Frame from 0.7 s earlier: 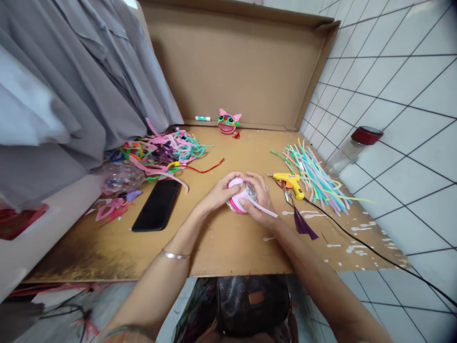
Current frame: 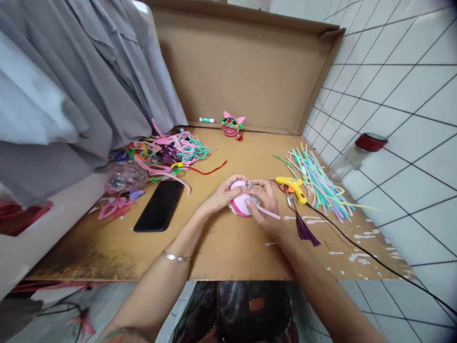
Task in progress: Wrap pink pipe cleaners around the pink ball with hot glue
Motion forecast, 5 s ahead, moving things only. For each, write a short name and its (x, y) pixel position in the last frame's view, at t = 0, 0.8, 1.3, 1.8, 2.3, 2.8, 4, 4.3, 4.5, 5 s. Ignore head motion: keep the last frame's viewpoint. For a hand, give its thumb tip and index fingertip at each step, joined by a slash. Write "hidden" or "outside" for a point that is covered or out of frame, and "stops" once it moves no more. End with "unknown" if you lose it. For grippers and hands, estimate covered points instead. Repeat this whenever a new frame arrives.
light pink pipe cleaner: (265, 211) (263, 212) (264, 211) (264, 209) (264, 207) (263, 203) (259, 191) (264, 190) (267, 190) (266, 193)
left hand: (246, 189)/(247, 184) (241, 186)/(246, 183) (241, 184)/(246, 182) (242, 189)/(249, 184) (244, 191)/(249, 183) (244, 194)/(250, 184) (247, 205)/(246, 184) (250, 207)/(248, 186) stops
right hand: (247, 202)/(244, 196) (246, 203)/(245, 196) (247, 201)/(247, 195) (247, 200)/(247, 194) (247, 198)/(248, 193) (248, 197)/(249, 189) (250, 195)/(251, 185) (257, 191)/(253, 190) (257, 190)/(253, 190) (256, 192)/(253, 195)

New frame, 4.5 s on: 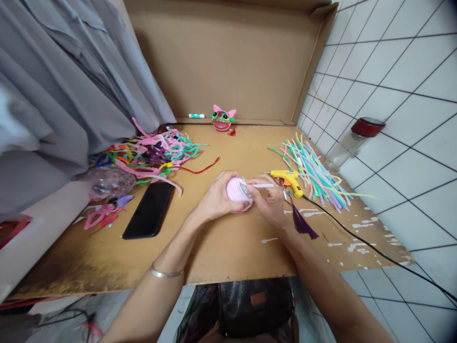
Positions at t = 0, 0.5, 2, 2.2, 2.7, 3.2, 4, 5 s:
pink pipe-cleaner-wrapped ball: (239, 193) (238, 194) (236, 186) (236, 186) (234, 185) (233, 187) (236, 190) (236, 191)
yellow hot glue gun: (288, 178) (288, 178) (285, 176) (285, 176) (278, 161) (267, 165) (263, 168) (262, 169)
light pink pipe cleaner: (260, 186) (259, 189) (233, 171) (233, 170) (229, 167) (225, 169) hidden hidden
left hand: (245, 204)/(241, 181) (243, 205)/(242, 181) (240, 192)/(232, 174) (240, 191)/(231, 173) (238, 191)/(233, 172) (234, 194)/(232, 174) (238, 201)/(237, 176) (238, 203)/(238, 177)
right hand: (249, 186)/(245, 186) (248, 188)/(246, 192) (279, 178)/(296, 179) (281, 180)/(294, 182) (275, 171)/(284, 168) (269, 171)/(272, 165) (269, 176)/(270, 169) (269, 177)/(269, 169)

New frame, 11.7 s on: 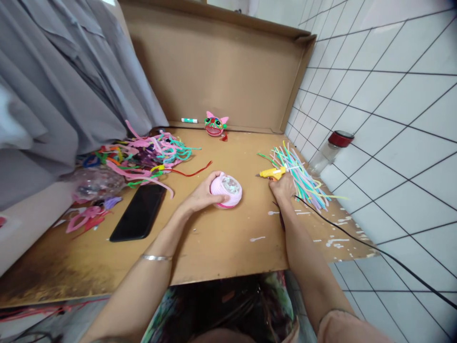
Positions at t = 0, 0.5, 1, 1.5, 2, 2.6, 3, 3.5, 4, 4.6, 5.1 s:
light pink pipe cleaner: hidden hidden (242, 188) (247, 180) (246, 186) (244, 188) stops
left hand: (229, 199)/(225, 178) (231, 200)/(227, 179) (234, 204)/(233, 182) (234, 203)/(232, 181) (234, 203)/(232, 181) (234, 201)/(231, 181) (225, 183)/(230, 180) stops
right hand: (272, 179)/(283, 175) (270, 173)/(274, 166) (233, 188)/(228, 188) (238, 183)/(238, 185) (236, 189)/(236, 192) (234, 190)/(234, 193) (232, 190)/(234, 193) (231, 190)/(233, 193) (231, 191)/(231, 194) (229, 193)/(231, 182) (230, 192)/(237, 192)

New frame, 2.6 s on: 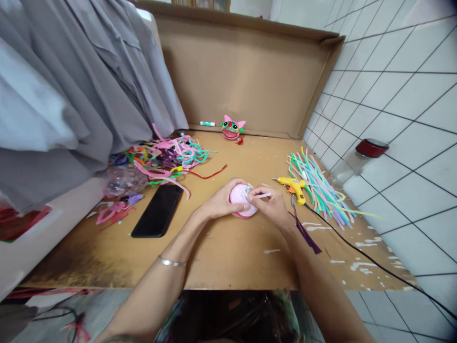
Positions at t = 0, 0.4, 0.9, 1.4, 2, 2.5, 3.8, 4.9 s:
light pink pipe cleaner: (261, 195) (259, 196) (259, 197) (258, 197) (257, 199) (259, 196) (247, 193) hidden
left hand: (249, 208)/(247, 187) (241, 189)/(245, 186) stops
right hand: (249, 197)/(250, 200) (248, 197)/(249, 200) (247, 197)/(248, 200) (247, 198)/(247, 201) (245, 200)/(247, 189) (246, 199)/(252, 200) (244, 200)/(245, 185) (239, 203)/(237, 189)

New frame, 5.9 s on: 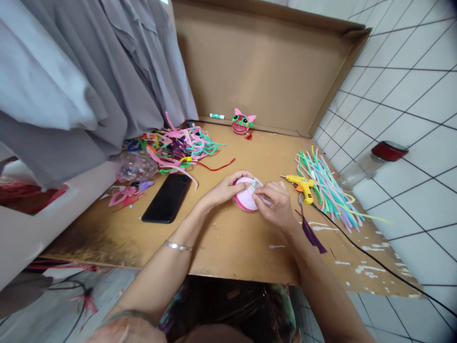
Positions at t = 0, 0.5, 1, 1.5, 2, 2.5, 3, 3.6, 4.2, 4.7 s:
right hand: (254, 195)/(253, 198) (254, 195)/(254, 201) (254, 195)/(253, 201) (255, 194)/(253, 200) (254, 195)/(253, 199) (252, 195)/(251, 198) (263, 193)/(253, 190) (261, 191)/(250, 182) (255, 191)/(247, 184) (268, 192)/(259, 191)

